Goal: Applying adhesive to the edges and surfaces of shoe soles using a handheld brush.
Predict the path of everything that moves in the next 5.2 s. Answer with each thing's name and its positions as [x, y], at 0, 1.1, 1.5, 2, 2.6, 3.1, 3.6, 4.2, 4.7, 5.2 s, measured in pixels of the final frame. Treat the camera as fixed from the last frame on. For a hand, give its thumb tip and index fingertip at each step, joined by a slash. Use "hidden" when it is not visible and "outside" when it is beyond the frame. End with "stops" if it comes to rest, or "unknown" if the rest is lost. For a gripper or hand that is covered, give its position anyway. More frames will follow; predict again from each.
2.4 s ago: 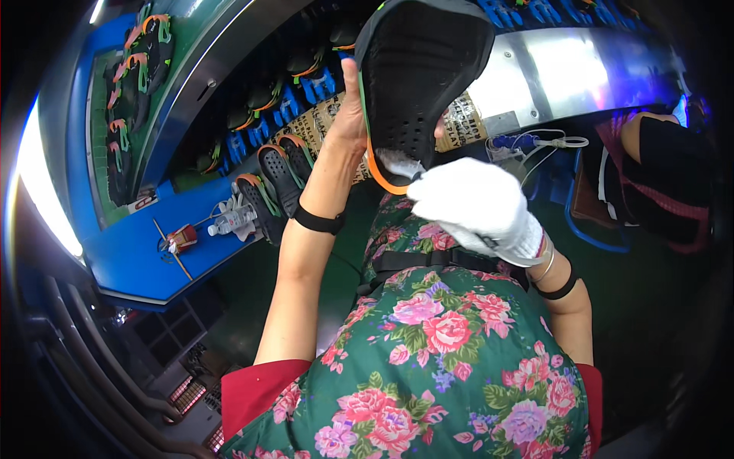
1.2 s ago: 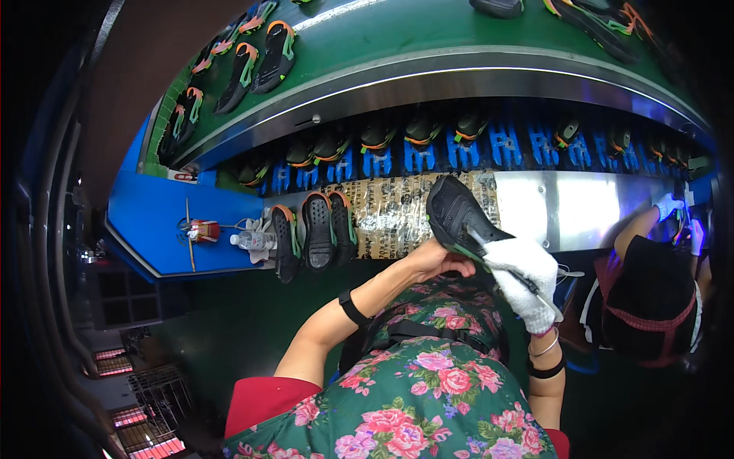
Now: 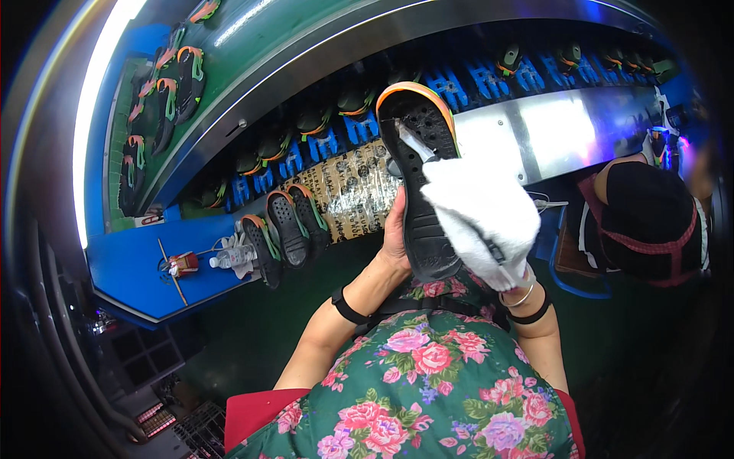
adhesive brush with feed tube: [431, 158] [423, 198] [413, 241] [428, 221] [426, 254] [432, 251] [445, 233] [474, 188] [525, 71] [560, 61]
black sole with orange-green trim: [422, 184] [399, 145] [393, 152] [420, 154] [451, 165] [449, 148] [467, 156] [454, 173] [490, 206] [489, 199]
left hand: [390, 186]/[442, 180] [356, 150]/[437, 135] [350, 151]/[433, 136] [366, 153]/[441, 142] [397, 151]/[451, 155] [399, 132]/[457, 134] [414, 140]/[458, 149] [426, 162]/[463, 171] [467, 190]/[490, 201] [457, 184]/[496, 202]
right hand: [444, 228]/[431, 199] [436, 240]/[424, 225] [435, 267]/[423, 258] [445, 258]/[435, 247] [445, 284]/[434, 279] [454, 273]/[445, 262] [466, 259]/[456, 252] [488, 213]/[473, 201] [527, 121]/[524, 99] [548, 99]/[537, 76]

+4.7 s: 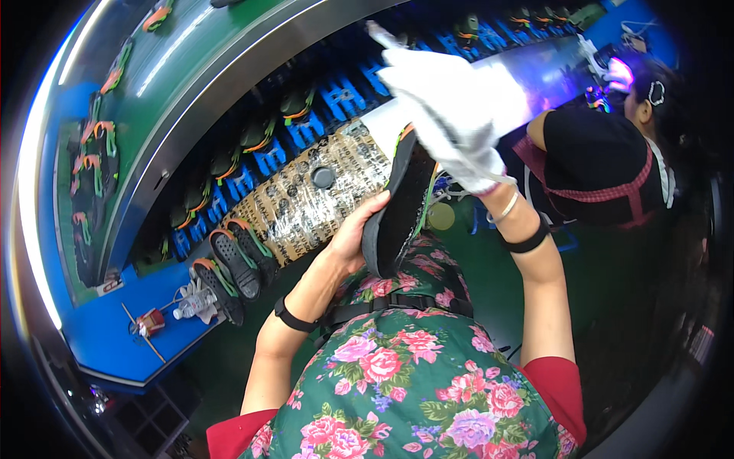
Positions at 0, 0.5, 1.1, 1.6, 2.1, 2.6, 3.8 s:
adhesive brush with feed tube: [404, 52] [441, 28] [407, 159] [383, 194] [371, 195] [407, 172] [311, 168]
black sole with orange-green trim: [401, 204] [396, 197] [125, 130] [113, 135] stops
black sole with orange-green trim: hidden hidden outside outside [206, 4] [233, 211] [318, 224]
left hand: [377, 192]/[407, 196] [363, 190]/[412, 196] [105, 172]/[144, 106] [122, 155]/[150, 113] [226, 17]/[209, 15] [174, 184]/[182, 172] [272, 217]/[334, 175]
right hand: [418, 104]/[407, 82] [436, 74]/[415, 53] [421, 177]/[416, 162] [389, 204]/[384, 191] [384, 208]/[381, 190] [425, 191]/[427, 166] [346, 239]/[318, 210]

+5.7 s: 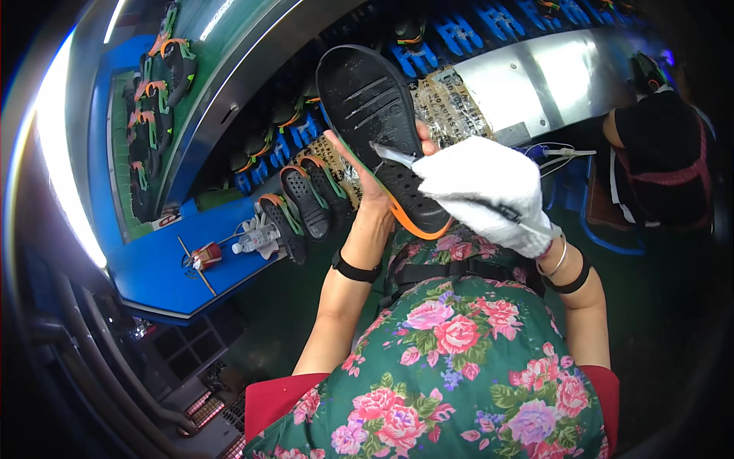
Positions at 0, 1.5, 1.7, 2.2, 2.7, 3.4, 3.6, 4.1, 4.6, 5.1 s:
adhesive brush with feed tube: [415, 164] [432, 181] [435, 181] [441, 179] [445, 178] [452, 178] [443, 203] [472, 158] [470, 146] [477, 115]
black sole with orange-green trim: [378, 140] [377, 107] [374, 100] [378, 93] [391, 93] [440, 109] [451, 125] [432, 125] [439, 139] [444, 126]
left hand: [318, 138]/[405, 108] [295, 115]/[403, 74] [293, 112]/[399, 67] [295, 105]/[401, 62] [307, 100]/[412, 66] [354, 78]/[455, 82] [394, 78]/[466, 101] [392, 91]/[446, 95] [431, 145]/[449, 144] [392, 139]/[447, 125]
right hand: [438, 211]/[424, 197] [461, 208]/[454, 195] [461, 205]/[457, 193] [464, 207]/[455, 195] [471, 207]/[463, 191] [474, 207]/[466, 199] [470, 227]/[455, 221] [495, 173]/[492, 163] [491, 166]/[486, 158] [498, 145]/[492, 123]

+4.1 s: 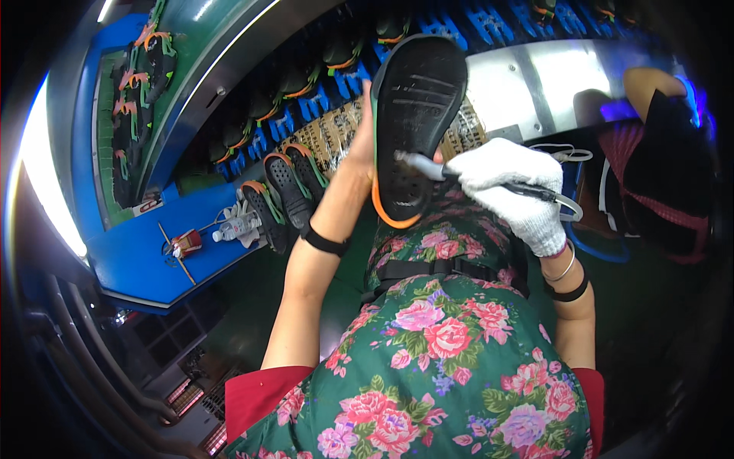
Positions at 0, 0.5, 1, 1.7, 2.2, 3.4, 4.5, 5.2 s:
adhesive brush with feed tube: [447, 173] [447, 160] [456, 130] [446, 103] [430, 128] [435, 157] [441, 204] [453, 178]
black sole with orange-green trim: [413, 129] [420, 142] [425, 131] [431, 134] [413, 110] [381, 98] [465, 98] [464, 87]
left hand: [373, 90]/[431, 97] [411, 147]/[430, 148] [368, 141]/[428, 130] [393, 141]/[452, 132] [377, 121]/[443, 106] [339, 104]/[431, 80] [395, 85]/[464, 88] [409, 80]/[453, 85]
right hand: [471, 190]/[468, 180] [468, 182]/[462, 174] [476, 164]/[471, 141] [469, 182]/[459, 140] [455, 181]/[442, 156] [455, 194]/[451, 184] [467, 226]/[452, 214] [476, 199]/[473, 192]

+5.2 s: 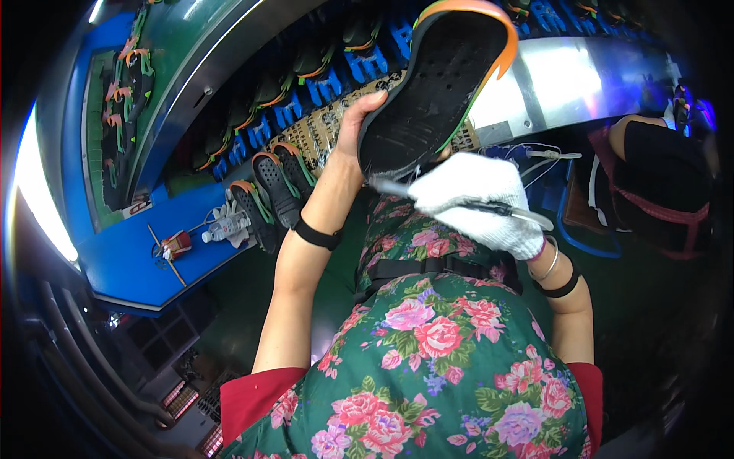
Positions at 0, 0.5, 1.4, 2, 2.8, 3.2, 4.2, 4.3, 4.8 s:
adhesive brush with feed tube: [413, 194] [481, 69] [454, 147] [432, 153] [451, 153] [455, 152] [448, 157] [450, 156] [490, 149]
black sole with orange-green trim: [434, 94] [433, 128] [140, 61] [131, 56] [118, 48] stops
left hand: [376, 89]/[425, 90] [393, 121]/[449, 124] [130, 106]/[174, 28] [167, 47]/[194, 19] [160, 55]/[154, 51] [156, 61]/[151, 59] outside outside outside
right hand: [436, 214]/[432, 208] [494, 113]/[475, 93] [474, 150]/[470, 133] [444, 160]/[440, 143] [464, 159]/[461, 144] [468, 156]/[464, 142] [460, 159]/[455, 144] [459, 159]/[452, 145] [491, 153]/[490, 137]

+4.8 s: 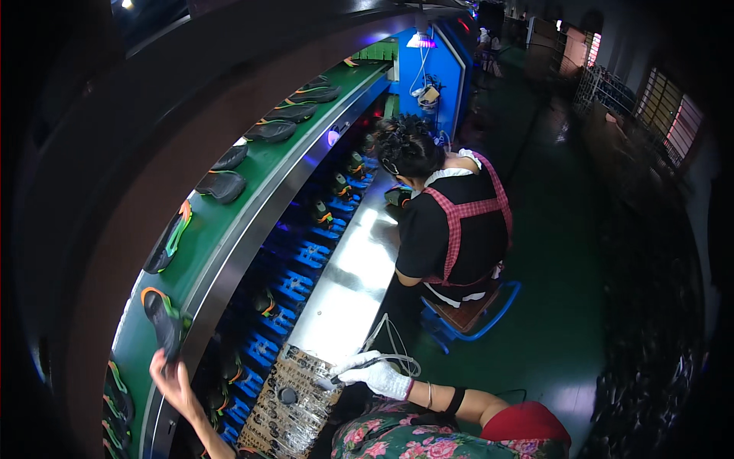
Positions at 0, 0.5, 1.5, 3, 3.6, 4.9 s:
adhesive brush with feed tube: [341, 376] [287, 382] [277, 392] [264, 386] [258, 354] [274, 364]
black sole with orange-green trim: [164, 325] [258, 425] [267, 401] hidden hidden [235, 343]
left hand: [177, 364]/[163, 357] [197, 405]/[207, 394] [245, 411]/[262, 385] unknown
right hand: [343, 378]/[335, 371] [305, 380]/[291, 369] [294, 399]/[280, 390] [281, 399]/[267, 389] [276, 370]/[265, 367] [295, 378]/[283, 374]

